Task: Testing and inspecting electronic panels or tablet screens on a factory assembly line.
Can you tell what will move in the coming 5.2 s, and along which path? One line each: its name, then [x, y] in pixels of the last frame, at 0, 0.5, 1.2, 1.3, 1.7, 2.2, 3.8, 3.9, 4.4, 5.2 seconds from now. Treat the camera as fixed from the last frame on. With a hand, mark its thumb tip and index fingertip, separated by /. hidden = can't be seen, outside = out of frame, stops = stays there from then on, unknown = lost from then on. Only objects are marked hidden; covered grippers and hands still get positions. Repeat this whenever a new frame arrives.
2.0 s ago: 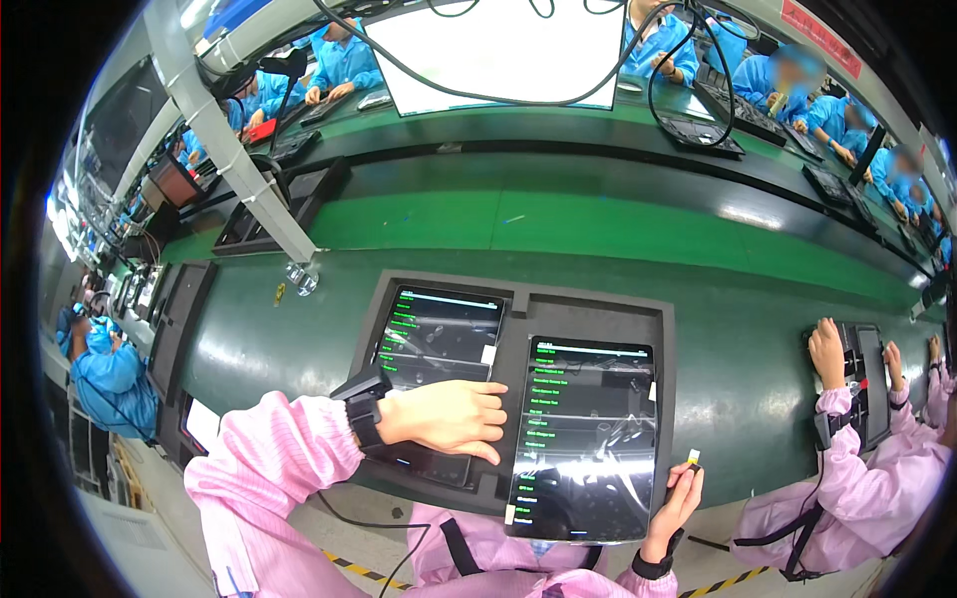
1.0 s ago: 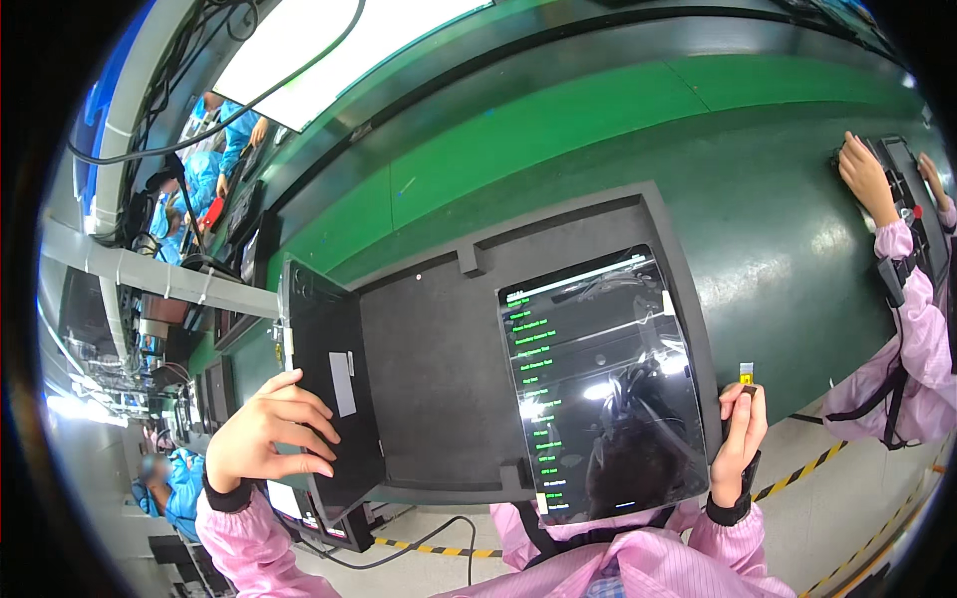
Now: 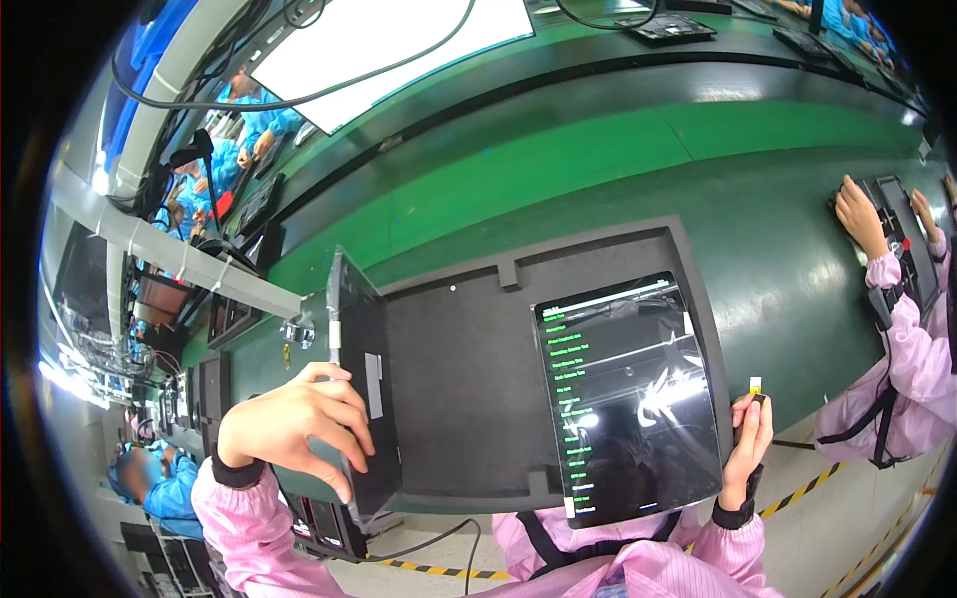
black tablet with film: [366, 381] [421, 370] [450, 418] [457, 422] [457, 425] [485, 411] stops
test card with yellow tab: [755, 389] [755, 390] [756, 391] [757, 391] [775, 416] [768, 418] [567, 511] stops
left hand: [350, 505]/[357, 471] [463, 494]/[447, 450] [514, 524]/[500, 487] [519, 525]/[508, 489] [460, 505]/[450, 455] [386, 534]/[371, 481] [527, 588]/[540, 567] [528, 587]/[541, 567] [533, 591]/[545, 572] [574, 526]/[561, 494]
right hand: [756, 402]/[738, 412] [754, 405]/[736, 415] [756, 406]/[739, 416] [758, 405]/[740, 415] [768, 426]/[753, 434] [765, 430]/[753, 419] [578, 515]/[565, 528] [578, 515]/[565, 529] [580, 513]/[565, 528] [588, 503]/[577, 510]

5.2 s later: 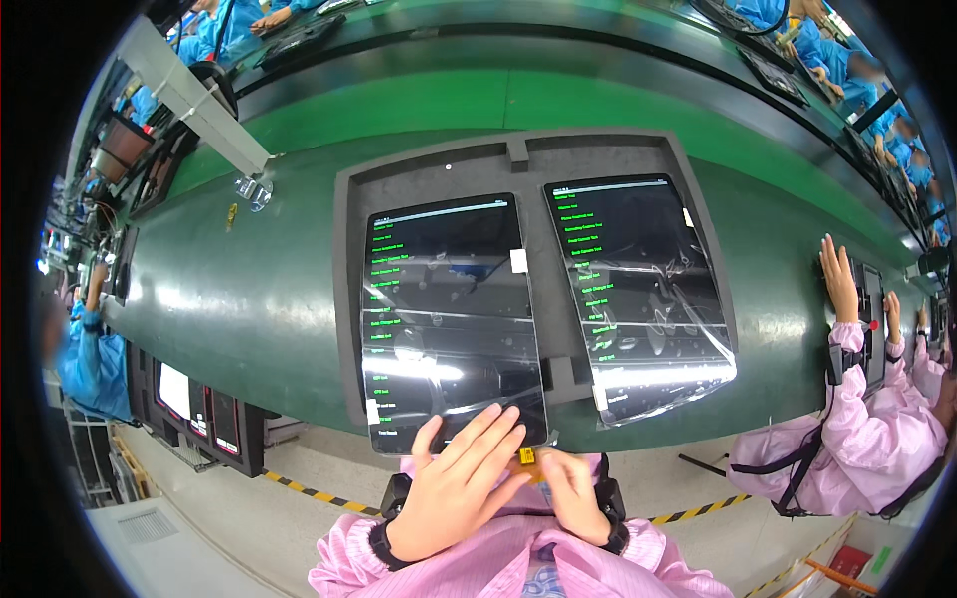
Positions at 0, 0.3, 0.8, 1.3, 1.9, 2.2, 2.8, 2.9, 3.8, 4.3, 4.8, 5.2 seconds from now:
black tablet with wrinkled film: [640, 296] [640, 296] [640, 296] [640, 296] [640, 296] [640, 296] [640, 296] [640, 296] [640, 296] [640, 296] [619, 291] [616, 290]
test card with yellow tab: hidden [555, 425] [556, 422] [557, 423] [581, 439] [630, 440] [735, 397] [727, 396] [717, 389] [716, 387] stops
left hand: [516, 479]/[513, 439] [520, 462]/[524, 426] [510, 454]/[522, 426] [507, 453]/[522, 427] [477, 451]/[452, 394] [369, 444]/[361, 401] [439, 500]/[446, 459] [456, 512]/[462, 470] [341, 494]/[341, 398] [589, 152]/[538, 160] [615, 167]/[567, 168] [625, 168]/[568, 168]
right hand: [532, 456]/[515, 462] [549, 446]/[536, 438] [546, 441]/[533, 439] [545, 441]/[533, 440] [584, 447]/[571, 429] [637, 449]/[638, 422] [733, 405]/[714, 416] [725, 404]/[704, 415] [710, 391]/[694, 399] [695, 396]/[717, 350] [694, 387]/[713, 348] [693, 385]/[713, 349]

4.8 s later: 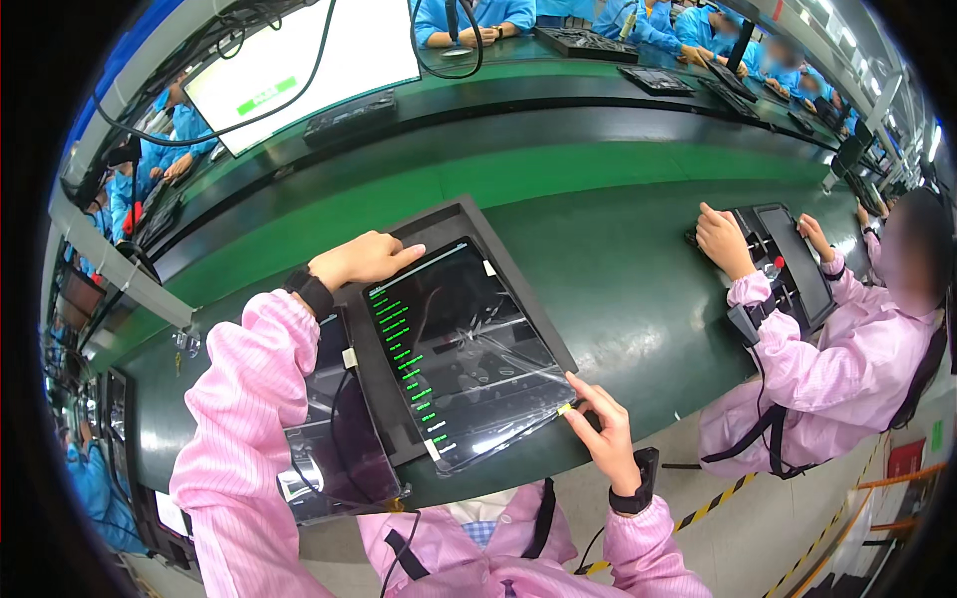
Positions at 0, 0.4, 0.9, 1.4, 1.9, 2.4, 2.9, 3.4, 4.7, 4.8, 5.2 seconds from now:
left hand: [423, 249]/[398, 263] [432, 247]/[397, 263] [441, 248]/[394, 269] [387, 257]/[363, 264] [241, 515]/[233, 470] [307, 517]/[307, 484] [282, 470]/[251, 429] [283, 472]/[235, 423] [233, 350]/[237, 337] [238, 352]/[239, 335] [257, 350]/[264, 335]
right hand: [567, 415]/[569, 373] [564, 414]/[569, 374] [564, 411]/[570, 374] [578, 404]/[580, 373] [476, 460]/[461, 421] [580, 378]/[578, 344] [588, 324]/[571, 305] [581, 347]/[567, 319] [524, 269]/[506, 257] [492, 254]/[472, 247] [476, 267]/[459, 259]

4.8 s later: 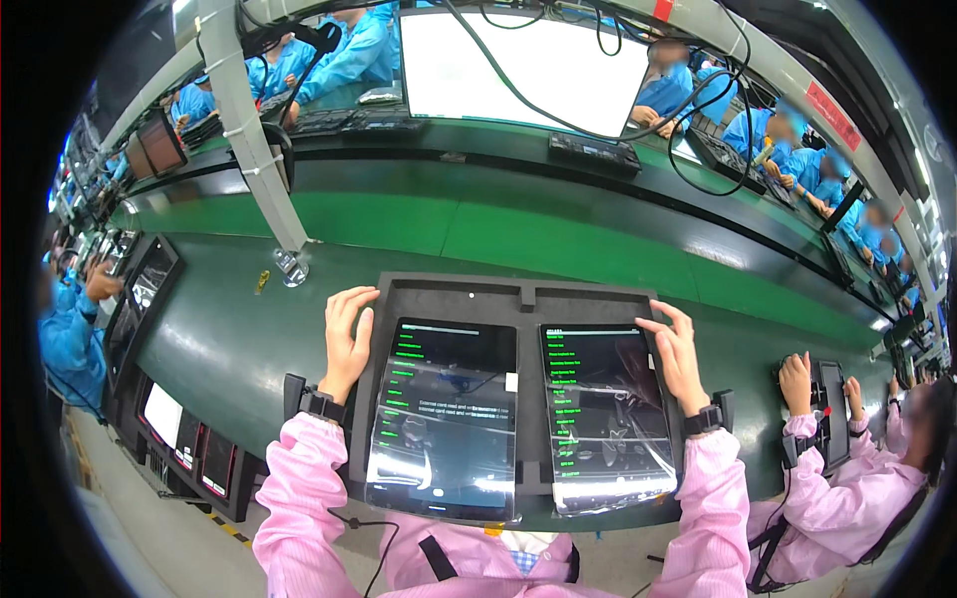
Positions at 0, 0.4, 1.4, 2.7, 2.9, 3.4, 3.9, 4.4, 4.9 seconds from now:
left hand: [370, 312]/[377, 296] [391, 320]/[402, 309] [444, 531]/[454, 501] [412, 438]/[426, 417] [422, 427]/[433, 413] [447, 437]/[459, 419] [462, 439]/[471, 419] [515, 558]/[541, 510] [556, 525]/[578, 494]
right hand: [657, 336]/[641, 322] [636, 340]/[621, 327] [694, 452]/[683, 422] [671, 451]/[668, 429] [647, 445]/[642, 430] [627, 436]/[620, 415] [654, 440]/[651, 407] [704, 455]/[705, 441] [661, 492]/[641, 505]

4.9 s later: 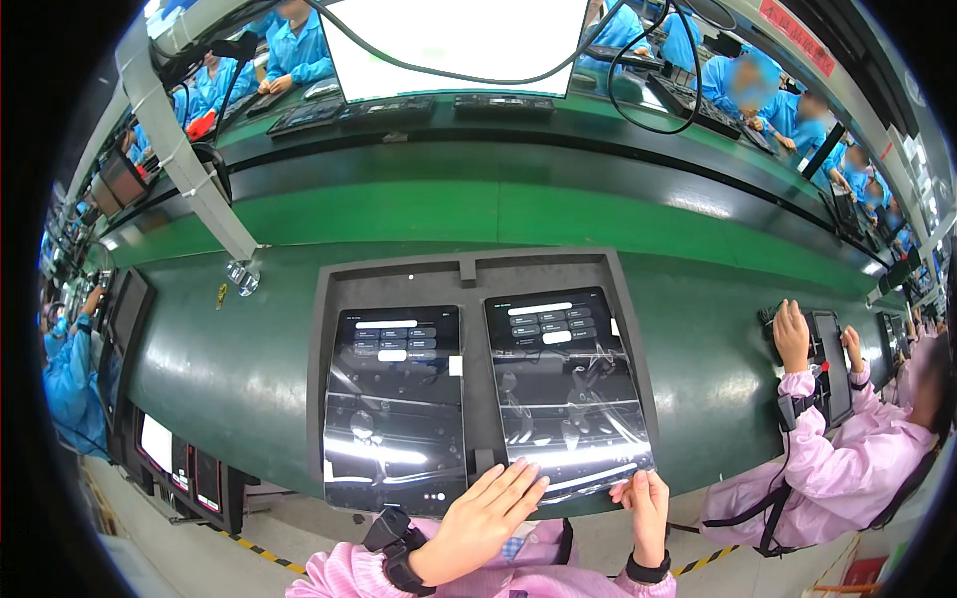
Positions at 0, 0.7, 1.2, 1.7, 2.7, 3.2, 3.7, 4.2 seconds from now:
black tablet with film: [395, 407] [395, 407] [395, 407] [395, 407] [371, 262] [374, 193] [376, 174] [365, 167]
black tablet with wrinkled film: [568, 395] [568, 395] [568, 395] [568, 395] [522, 270] [496, 187] [482, 172] [457, 165]
dark foam tray: [476, 371] [476, 371] [476, 371] [476, 371] [443, 260] [432, 187] [425, 173] [404, 165]
test card with yellow tab: hidden hidden [454, 524] [450, 531] [545, 281] [530, 186] [510, 171] [488, 170]
test card with yellow tab: [630, 481] [622, 509] [462, 523] [454, 533] [549, 280] [532, 187] [512, 173] [490, 172]
left hand: [526, 514]/[544, 480] [527, 513]/[547, 478] [439, 517]/[441, 473] [441, 523]/[442, 476] [431, 336]/[429, 291] [422, 236]/[423, 206] [403, 212]/[410, 198] [381, 211]/[387, 194]
right hand: [643, 469]/[623, 484] [631, 513]/[609, 515] [476, 521]/[458, 516] [454, 545]/[441, 555] [548, 294]/[555, 308] [530, 195]/[536, 209] [508, 182]/[517, 195] [487, 183]/[496, 197]

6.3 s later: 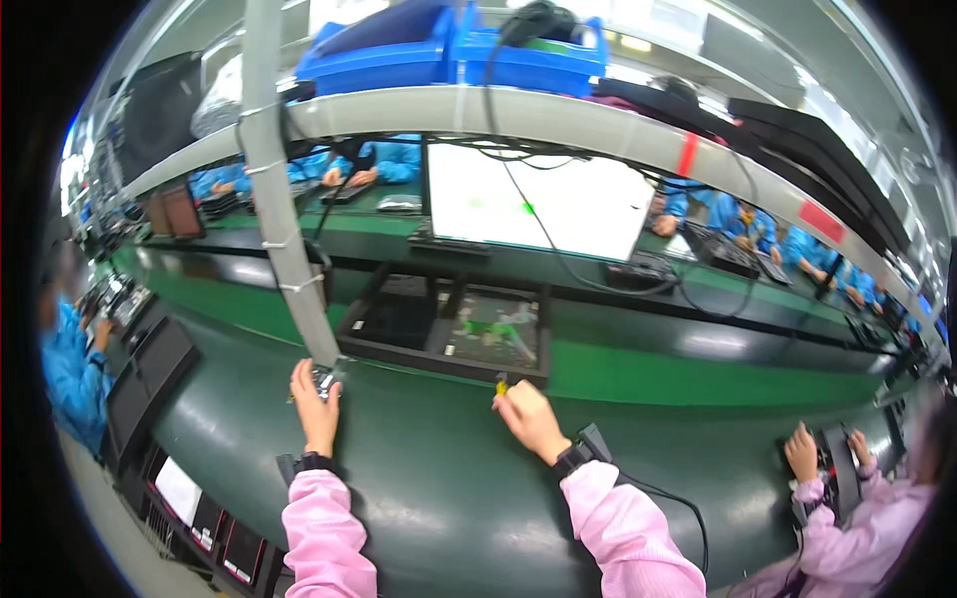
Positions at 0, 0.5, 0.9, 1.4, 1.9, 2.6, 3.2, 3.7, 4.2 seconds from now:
test card with yellow tab: [501, 387] [533, 449] [540, 447] [532, 459] [532, 461] stops
test card with yellow tab: [501, 387] [533, 449] [540, 447] [532, 459] [532, 461] stops
left hand: [334, 386]/[310, 362] [485, 433]/[488, 420] [523, 447]/[523, 430] [529, 452]/[530, 443] [530, 457]/[528, 452] stops
right hand: [496, 393]/[502, 396] [536, 462]/[530, 457] [541, 458]/[538, 434] [533, 469]/[531, 430] [528, 471]/[531, 433] [530, 470]/[528, 436] [529, 471]/[525, 442] [529, 471]/[526, 441] [576, 456]/[576, 433]

